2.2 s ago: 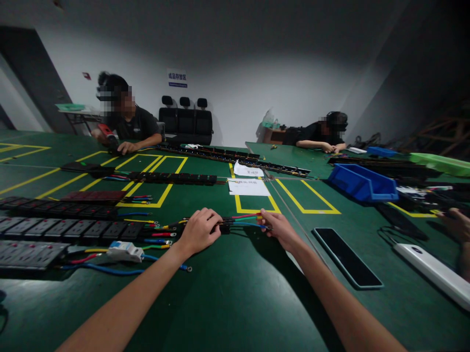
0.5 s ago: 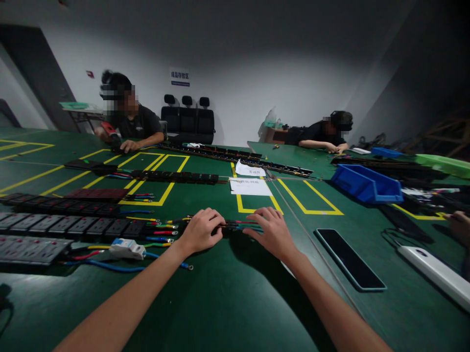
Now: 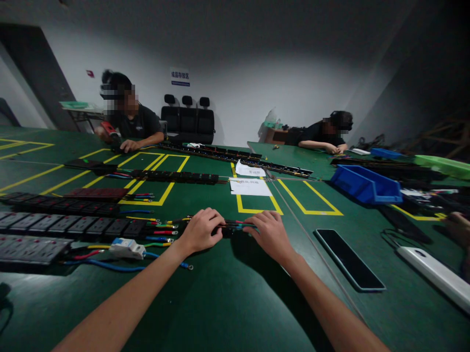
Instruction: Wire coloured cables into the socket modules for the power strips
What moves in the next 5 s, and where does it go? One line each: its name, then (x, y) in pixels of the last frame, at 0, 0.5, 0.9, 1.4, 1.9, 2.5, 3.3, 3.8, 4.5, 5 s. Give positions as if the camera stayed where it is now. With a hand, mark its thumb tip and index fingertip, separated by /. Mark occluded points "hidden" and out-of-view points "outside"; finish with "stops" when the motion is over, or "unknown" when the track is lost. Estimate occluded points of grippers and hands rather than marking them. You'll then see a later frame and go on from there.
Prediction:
left hand: (219, 228)/(224, 226) (219, 228)/(224, 226) (219, 228)/(224, 225) (219, 229)/(224, 226) (219, 228)/(223, 226) (221, 229)/(230, 219) (235, 229)/(237, 223) (235, 230)/(237, 222) (236, 230)/(238, 221) (233, 227)/(235, 217)
right hand: (244, 227)/(245, 224) (244, 227)/(246, 225) (249, 224)/(250, 215) (270, 204)/(268, 207) (243, 218)/(243, 227) (245, 222)/(240, 224) (246, 217)/(245, 222) (247, 219)/(245, 221) (253, 223)/(247, 225) (264, 203)/(261, 210)

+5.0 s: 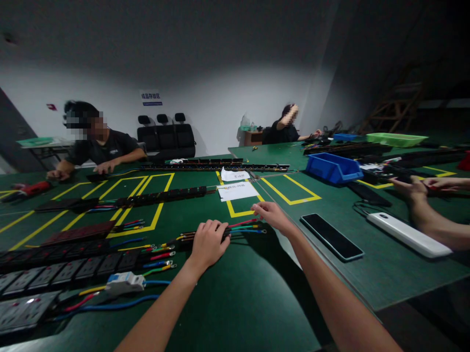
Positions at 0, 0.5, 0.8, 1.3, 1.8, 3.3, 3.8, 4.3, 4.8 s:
left hand: (229, 235)/(229, 225) (224, 233)/(226, 221) (228, 234)/(228, 223) (231, 224)/(231, 225) (236, 224)/(233, 229) (234, 238)/(236, 229) (217, 244)/(222, 228) (208, 242)/(213, 233) (209, 244)/(212, 231)
right hand: (252, 205)/(251, 212) (251, 205)/(251, 214) (245, 218)/(244, 220) (246, 220)/(239, 221) (248, 221)/(238, 222) (253, 212)/(253, 213) stops

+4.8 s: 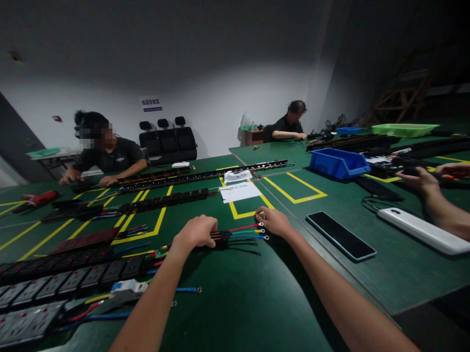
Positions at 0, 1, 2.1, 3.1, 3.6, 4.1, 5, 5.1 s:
black socket module with coloured wires: (206, 242) (205, 239) (204, 226) stops
left hand: (212, 248)/(215, 235) (200, 240)/(204, 234) (211, 216)/(210, 218) (221, 220)/(217, 210) (222, 221)/(218, 210) stops
right hand: (258, 216)/(257, 216) (258, 217)/(258, 217) (258, 216)/(257, 216) (257, 216)/(252, 207) (255, 213)/(254, 216) (250, 211)/(252, 211) (251, 216)/(255, 220) (250, 218)/(256, 221)

